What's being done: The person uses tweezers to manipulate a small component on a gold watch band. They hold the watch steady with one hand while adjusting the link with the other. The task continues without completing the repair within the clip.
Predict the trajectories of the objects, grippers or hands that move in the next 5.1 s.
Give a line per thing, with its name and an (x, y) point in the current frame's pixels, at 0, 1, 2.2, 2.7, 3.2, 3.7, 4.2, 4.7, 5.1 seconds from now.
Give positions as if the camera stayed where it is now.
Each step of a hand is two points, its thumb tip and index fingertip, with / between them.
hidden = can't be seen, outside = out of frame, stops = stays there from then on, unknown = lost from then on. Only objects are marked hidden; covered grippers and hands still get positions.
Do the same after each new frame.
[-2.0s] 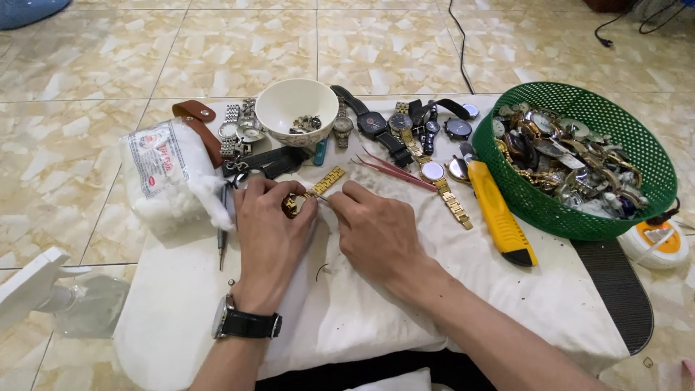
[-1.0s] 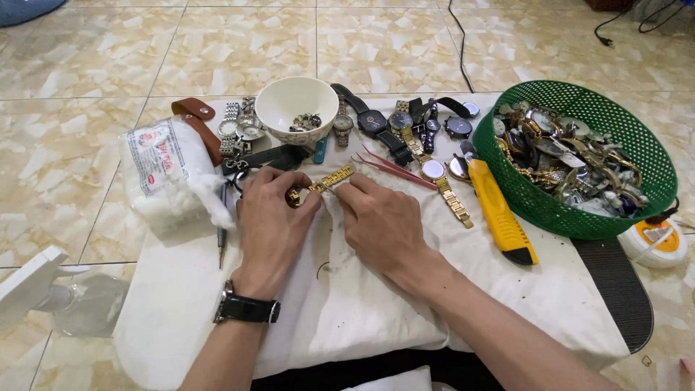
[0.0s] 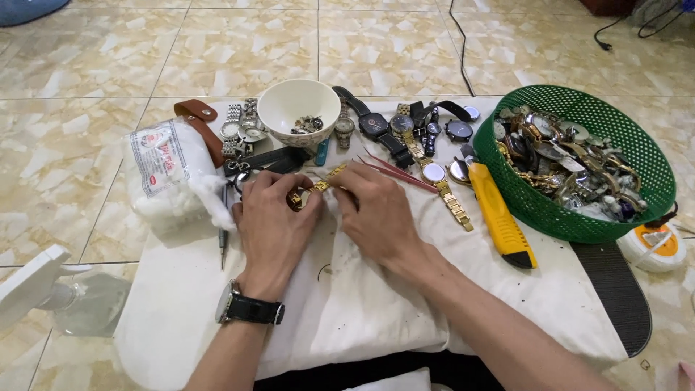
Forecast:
left hand: (317, 193)/(313, 189) (322, 195)/(314, 194) (322, 194)/(319, 192) (323, 194)/(318, 193) (323, 195)/(313, 194) (323, 194)/(314, 191) (322, 196)/(320, 190) (323, 195)/(322, 189) (321, 199)/(319, 175)
right hand: (336, 185)/(326, 185) (351, 195)/(345, 205) (352, 198)/(344, 201) (350, 198)/(342, 198) (349, 197)/(338, 198) (360, 196)/(351, 201) (350, 194)/(340, 195) stops

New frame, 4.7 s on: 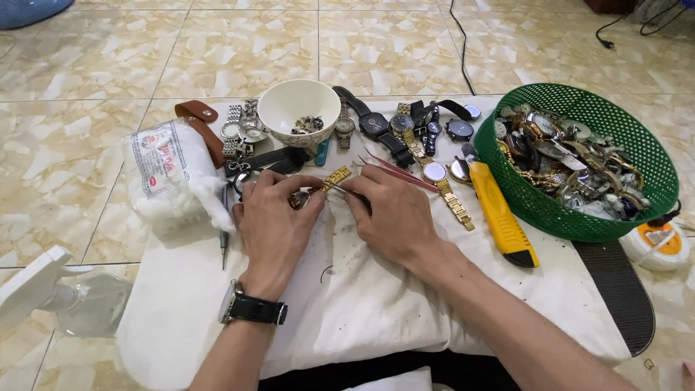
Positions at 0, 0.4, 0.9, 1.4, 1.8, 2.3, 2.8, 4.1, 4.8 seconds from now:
left hand: (323, 193)/(322, 186) (321, 197)/(319, 173) (322, 195)/(323, 187) (323, 196)/(325, 187) (324, 193)/(316, 189) (324, 193)/(316, 190) (324, 194)/(318, 190) (322, 194)/(322, 187) (319, 196)/(324, 185)

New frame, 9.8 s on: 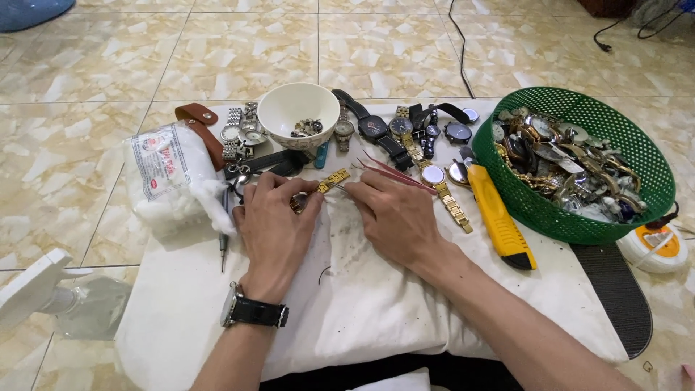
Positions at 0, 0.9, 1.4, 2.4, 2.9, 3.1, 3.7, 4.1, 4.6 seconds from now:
gold watch with link band: (321, 187) (323, 188) (324, 184) (326, 193) (331, 193) stops
curved metal tweezers: (341, 188) (356, 182) (356, 187) (362, 177) (355, 180) stops
left hand: (319, 195)/(317, 190) (325, 196)/(313, 187) (331, 164)/(313, 151) (325, 170)/(333, 165) (333, 171)/(342, 177) stops
right hand: (358, 192)/(345, 192) (361, 188)/(350, 185) (361, 189)/(347, 187) (366, 179)/(352, 169) (361, 182)/(346, 173) stops

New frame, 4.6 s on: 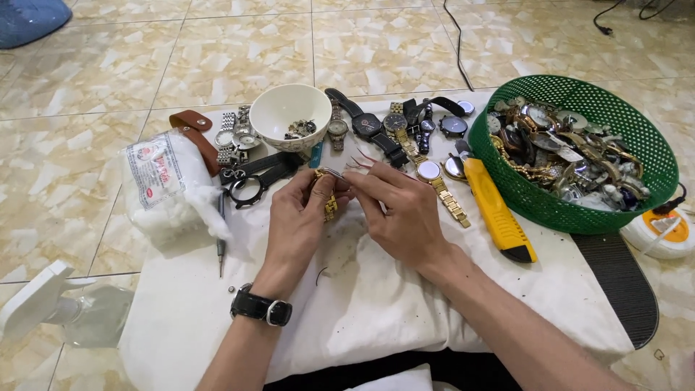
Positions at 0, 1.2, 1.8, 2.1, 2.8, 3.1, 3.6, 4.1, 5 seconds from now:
left hand: (330, 173)/(340, 179) (326, 172)/(339, 177) (326, 171)/(339, 178) (326, 172)/(334, 165) (328, 174)/(337, 171) (329, 171)/(339, 173) stops
right hand: (354, 183)/(337, 176) (362, 172)/(352, 172) (356, 175)/(345, 178) (359, 176)/(354, 179) (356, 175)/(350, 177) stops

